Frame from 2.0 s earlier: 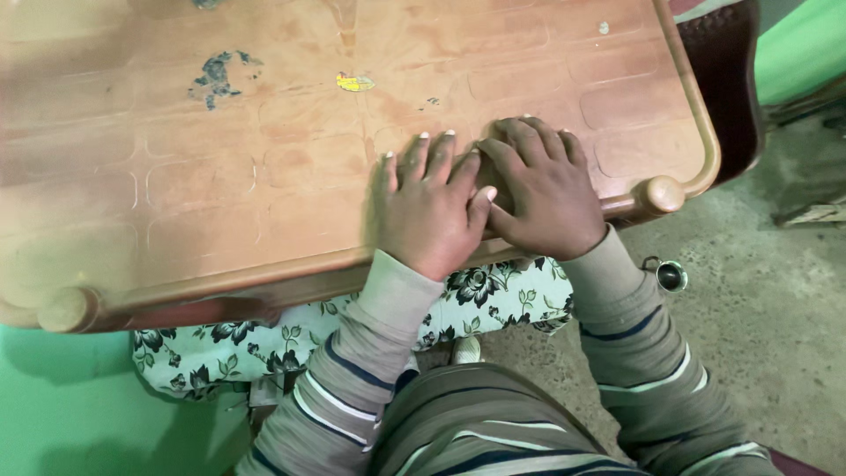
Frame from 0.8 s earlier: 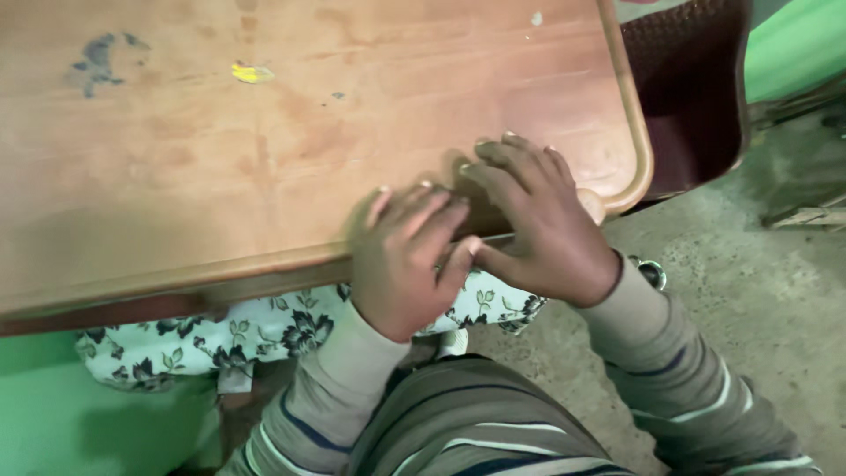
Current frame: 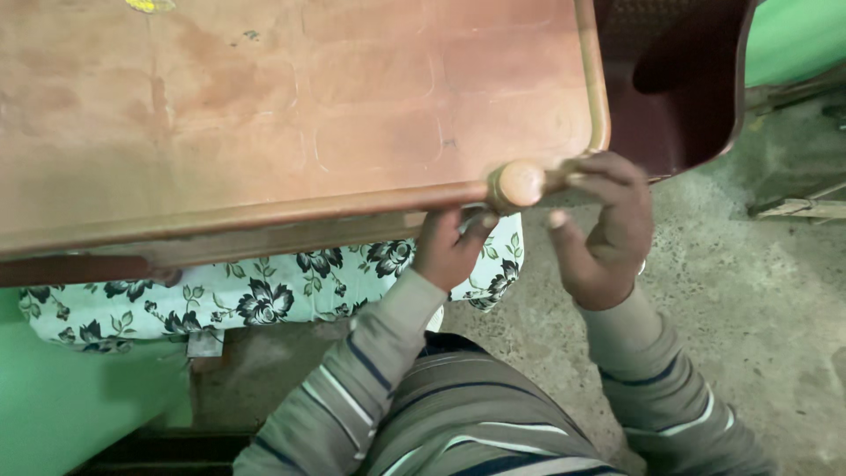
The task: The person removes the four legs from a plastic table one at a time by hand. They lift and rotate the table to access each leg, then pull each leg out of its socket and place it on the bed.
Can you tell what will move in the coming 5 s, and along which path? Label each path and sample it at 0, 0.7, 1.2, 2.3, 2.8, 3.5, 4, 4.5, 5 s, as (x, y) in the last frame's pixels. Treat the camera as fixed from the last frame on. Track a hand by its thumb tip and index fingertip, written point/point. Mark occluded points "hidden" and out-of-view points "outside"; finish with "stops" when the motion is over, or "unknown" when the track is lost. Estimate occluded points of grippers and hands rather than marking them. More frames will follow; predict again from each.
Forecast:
brown plastic table: (278, 106) (271, 123) (267, 102) (272, 112) (279, 110) (269, 125) (278, 129) (276, 124) (274, 118)
left hand: (495, 216)/(491, 194) (509, 224)/(514, 203) (512, 222)/(501, 186) (528, 223)/(510, 188) (518, 215)/(514, 192) (511, 211)/(505, 190) (510, 196)/(496, 179) (498, 212)/(494, 180) (515, 196)/(502, 176)
right hand: (550, 208)/(572, 178) (591, 152)/(544, 156) (558, 163)/(539, 172) (546, 210)/(539, 189) (560, 197)/(533, 201) (542, 193)/(524, 193) (541, 187)/(522, 189) (543, 188)/(522, 188) (550, 187)/(526, 191)

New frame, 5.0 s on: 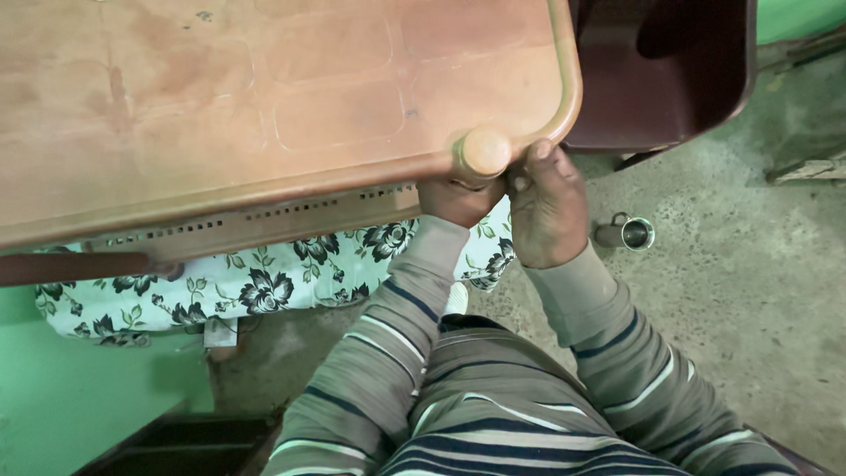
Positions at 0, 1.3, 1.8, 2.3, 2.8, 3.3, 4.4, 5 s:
brown plastic table: (271, 99) (281, 98) (280, 107) (291, 114) (299, 103) (291, 104) (288, 101) (279, 105)
left hand: (513, 160)/(499, 140) (499, 197)/(490, 164) (442, 192)/(450, 172) (452, 188)/(455, 169) (453, 170)/(457, 152) (441, 172)/(457, 152) (428, 176)/(429, 151) (437, 178)/(441, 153)
right hand: (547, 145)/(524, 152) (476, 234)/(496, 151) (453, 215)/(442, 188) (437, 181)/(459, 161) (450, 175)/(466, 145) (459, 196)/(451, 162) (426, 185)/(439, 158) (442, 215)/(446, 176)

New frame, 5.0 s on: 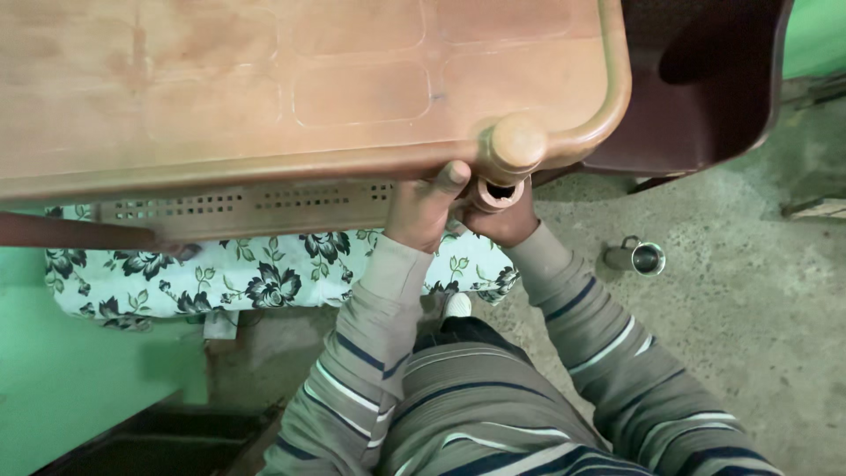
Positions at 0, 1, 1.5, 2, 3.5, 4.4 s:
brown plastic table: (304, 86) (142, 43) (94, 52) (4, 38) outside outside
left hand: (459, 172)/(464, 147) (291, 146)/(333, 166) (106, 149)/(171, 147) outside outside outside
right hand: (459, 210)/(466, 170) (335, 206)/(348, 188) (204, 152)/(203, 162) outside/(7, 171) outside outside

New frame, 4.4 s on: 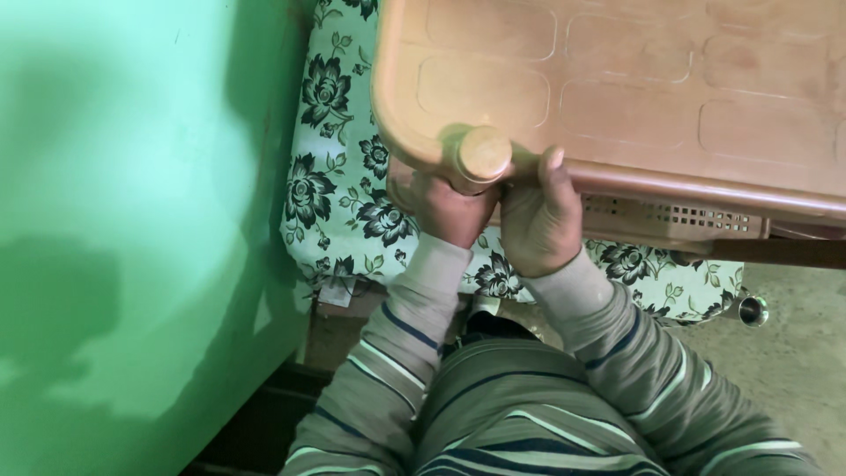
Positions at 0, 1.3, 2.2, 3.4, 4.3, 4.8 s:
brown plastic table: (621, 93) (623, 88) (630, 81) (639, 71) (655, 65) (672, 80)
left hand: (514, 167)/(489, 142) (511, 166)/(497, 146) (498, 165)/(487, 141) (494, 158)/(476, 134) (492, 176)/(463, 145) (523, 213)/(482, 192)
right hand: (560, 152)/(517, 136) (545, 136)/(533, 160) (533, 128)/(519, 154) (540, 127)/(516, 145) (557, 119)/(523, 141) (626, 159)/(602, 174)

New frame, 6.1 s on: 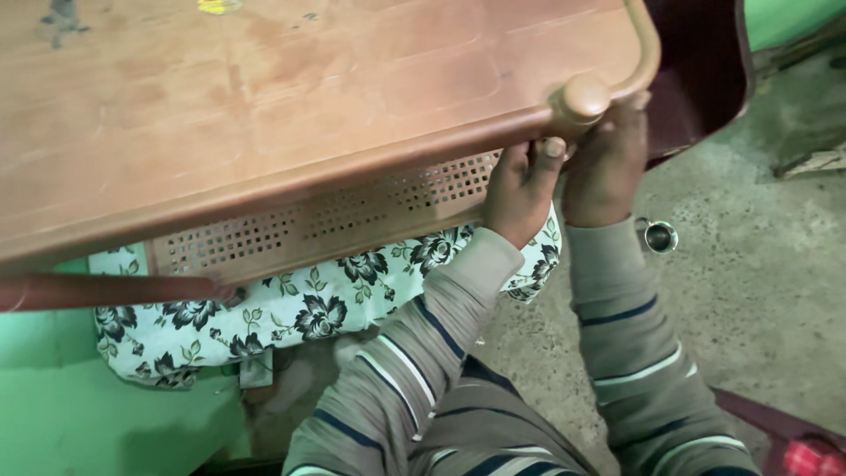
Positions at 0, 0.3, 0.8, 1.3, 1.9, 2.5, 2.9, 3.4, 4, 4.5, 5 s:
brown plastic table: (291, 99) (321, 81) (317, 46) (327, 64) (332, 81) (334, 122) (373, 129) (350, 171) (258, 194) (252, 190) (279, 180)
left hand: (560, 145)/(559, 130) (573, 146)/(574, 154) (583, 146)/(542, 123) (566, 138)/(500, 126) (546, 167)/(491, 144) (508, 222)/(476, 197) (481, 257)/(465, 235) (356, 303)/(336, 254) (228, 315)/(239, 251) (192, 294)/(212, 229) (211, 287)/(220, 255)
right hand: (642, 94)/(600, 93) (657, 111)/(610, 108) (670, 68)/(612, 63) (620, 76)/(577, 67) (615, 107)/(581, 98) (586, 180)/(550, 149) (571, 238)/(538, 195) (447, 307)/(435, 278) (316, 356)/(305, 326) (276, 342)/(278, 318) (293, 328)/(296, 307)

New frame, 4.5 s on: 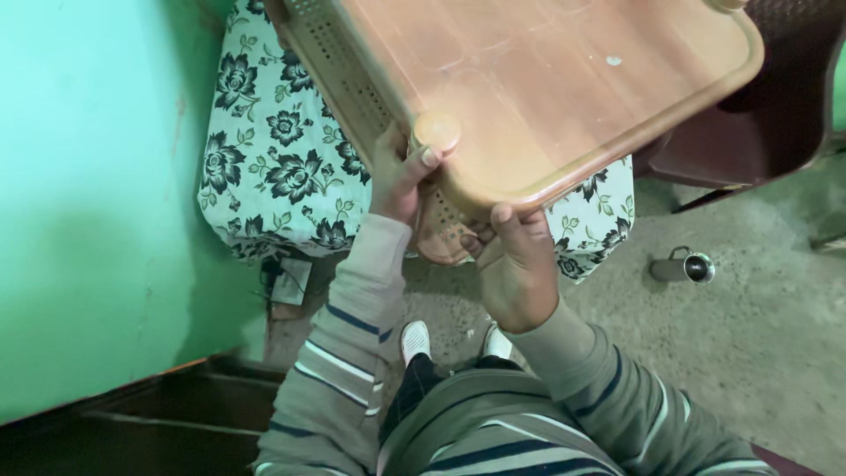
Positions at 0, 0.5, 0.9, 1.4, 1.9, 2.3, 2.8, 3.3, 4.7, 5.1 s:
brown plastic table: (529, 73) (536, 76) (520, 72) (509, 62) (530, 58) (521, 55) (524, 34) (470, 30) (414, 67) (381, 90)
left hand: (432, 152)/(432, 113) (435, 155)/(424, 140) (440, 199)/(403, 200) (496, 205)/(457, 190) (516, 172)/(501, 156) (487, 164)/(481, 160) (446, 127)/(420, 86) (358, 116)/(355, 77) (450, 180)/(436, 165) (414, 180)/(412, 166)
right hand: (505, 207)/(498, 193) (497, 210)/(492, 198) (492, 202)/(472, 193) (624, 113)/(600, 128) (693, 64)/(678, 67) (678, 80)/(666, 79) (690, 66)/(672, 59) (635, 123)/(616, 116) (537, 270)/(519, 230) (574, 165)/(593, 121)

